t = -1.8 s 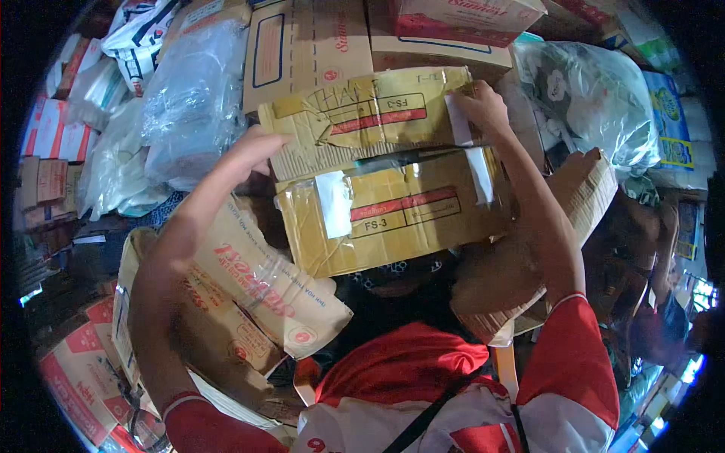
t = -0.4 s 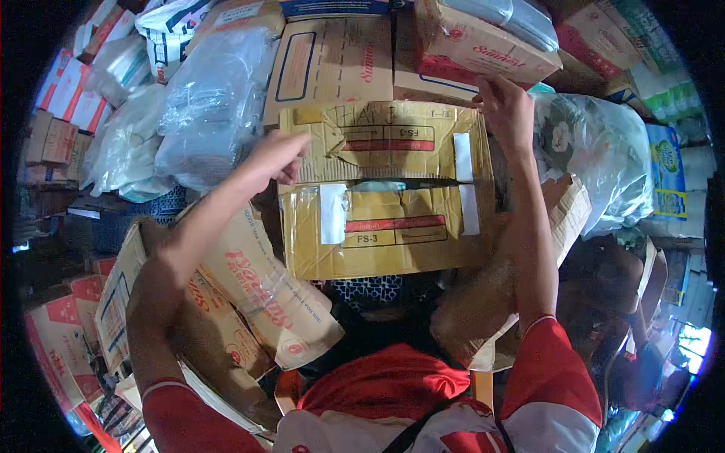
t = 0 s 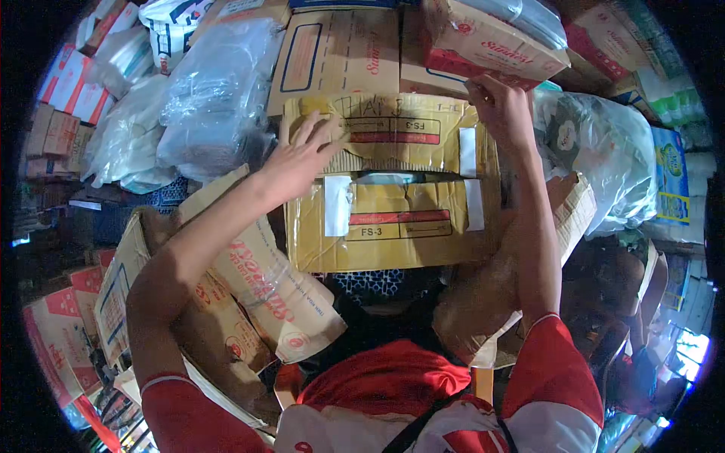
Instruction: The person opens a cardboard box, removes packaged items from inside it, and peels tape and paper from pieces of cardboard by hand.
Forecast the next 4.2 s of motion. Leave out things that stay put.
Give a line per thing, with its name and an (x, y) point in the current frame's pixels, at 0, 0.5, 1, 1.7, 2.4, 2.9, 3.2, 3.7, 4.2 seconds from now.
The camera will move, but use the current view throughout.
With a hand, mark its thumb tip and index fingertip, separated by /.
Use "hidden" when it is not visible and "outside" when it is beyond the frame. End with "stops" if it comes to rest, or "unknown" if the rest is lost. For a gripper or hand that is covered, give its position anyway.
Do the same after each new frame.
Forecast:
left hand: (307, 171)/(336, 140) (291, 138)/(308, 115) (301, 98)/(285, 100) (302, 126)/(286, 144) (319, 114)/(334, 110) (339, 222)/(314, 238) (349, 317)/(333, 322) (355, 261)/(357, 235) (310, 208)/(284, 209)
right hand: (472, 84)/(473, 80) (499, 75)/(500, 67) (419, 136)/(421, 119) (425, 123)/(424, 114) (429, 103)/(439, 72) (462, 103)/(458, 94) (497, 138)/(487, 121) (413, 211)/(414, 202) (502, 147)/(497, 152)

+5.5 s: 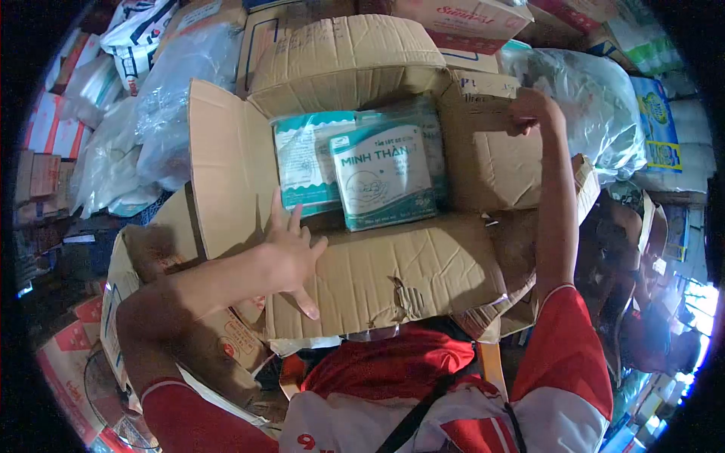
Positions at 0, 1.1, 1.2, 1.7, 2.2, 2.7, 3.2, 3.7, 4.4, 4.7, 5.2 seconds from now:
teal and white Minh Thanh packet: (383, 178) (383, 178) (383, 178) (363, 210) (373, 127) (685, 323) hidden hidden hidden hidden hidden
left hand: (315, 318)/(321, 236) (314, 213)/(309, 159) (309, 250)/(312, 211) (310, 232)/(321, 176) (317, 152)/(316, 129) (353, 271)/(382, 218) (361, 313)/(384, 257) (358, 304)/(344, 251) (342, 283)/(321, 254) stops
right hand: (512, 116)/(516, 123) (390, 195)/(378, 187) (389, 202)/(372, 189) (378, 212)/(375, 210) (421, 149)/(415, 100) (651, 237)/(667, 237) (547, 283)/(555, 280) (524, 105)/(521, 89) (507, 135)/(510, 115) (488, 139)/(497, 112) (503, 122)/(511, 116)

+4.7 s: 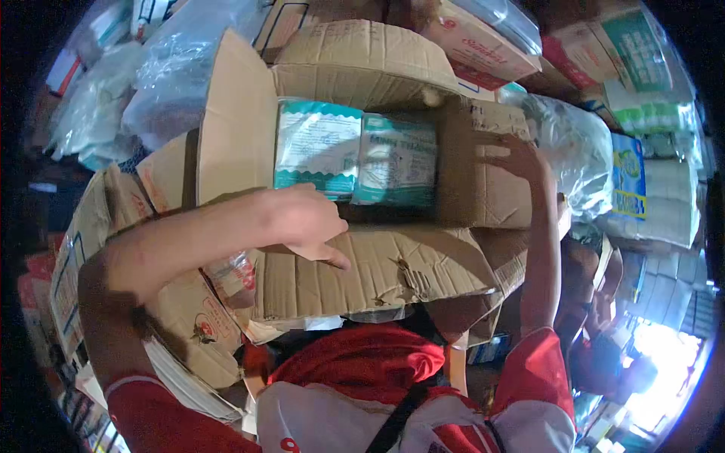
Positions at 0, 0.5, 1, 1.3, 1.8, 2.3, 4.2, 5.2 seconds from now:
teal and white Minh Thanh packet: (318, 148) (318, 148) (318, 148) (318, 148) (318, 148) (329, 148) (331, 152) (597, 282)
left hand: (344, 268)/(322, 233) (347, 268)/(319, 234) (358, 246)/(364, 194) (349, 162)/(346, 135) (308, 143)/(277, 132) (301, 126)/(305, 101) (339, 114)/(349, 108) (353, 163)/(350, 154)
right hand: (485, 162)/(495, 141) (496, 151)/(503, 147) (399, 175)/(400, 170) (383, 218)/(383, 213) (385, 213)/(385, 211) (402, 198)/(398, 196) (462, 142)/(471, 124) (605, 306)/(615, 309)

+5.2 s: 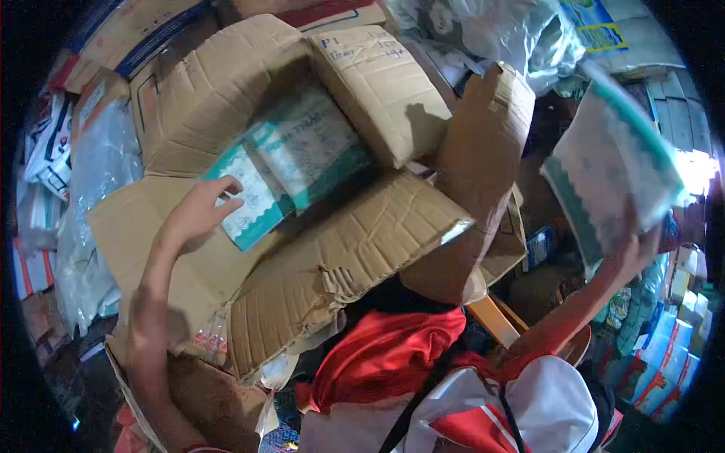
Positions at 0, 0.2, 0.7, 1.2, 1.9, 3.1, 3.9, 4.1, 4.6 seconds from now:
teal and white Minh Thanh packet: (609, 168) (546, 218) hidden hidden hidden hidden hidden hidden hidden
teal and white Minh Thanh packet: (312, 145) (312, 145) (312, 145) (307, 134) (279, 156) (280, 122) (260, 144) (262, 144) (267, 141)
left hand: (242, 204)/(240, 194) (252, 213)/(248, 200) (245, 234)/(237, 222) (236, 221)/(229, 208) (252, 189)/(248, 224) (225, 180)/(233, 155) (207, 150)/(209, 150) (207, 149)/(208, 147) (206, 149)/(201, 142)
right hand: (633, 197)/(647, 192) (564, 219)/(567, 205) (545, 96)/(541, 80) (321, 195)/(327, 186) (287, 202)/(282, 197) (291, 40)/(302, 57) (270, 127)/(268, 114) (283, 122)/(276, 110) (309, 101)/(300, 89)

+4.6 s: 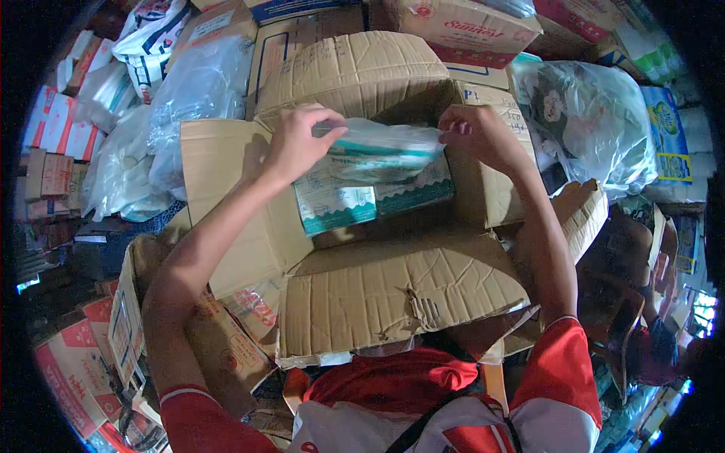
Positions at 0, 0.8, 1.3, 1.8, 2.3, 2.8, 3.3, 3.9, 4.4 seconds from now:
left hand: (343, 131)/(340, 123) (343, 134)/(342, 126) (344, 136)/(342, 129) (345, 137)/(344, 133) (347, 141)/(343, 135) (352, 144)/(350, 136) (354, 144)/(350, 139) (359, 152)/(356, 145) (368, 164)/(367, 156)
right hand: (447, 140)/(444, 126) (450, 135)/(450, 127) (449, 134)/(447, 124) (447, 132)/(449, 125) (444, 134)/(445, 121) (440, 135)/(441, 125) (428, 136)/(428, 118) (423, 145)/(419, 125) (392, 168)/(392, 159)

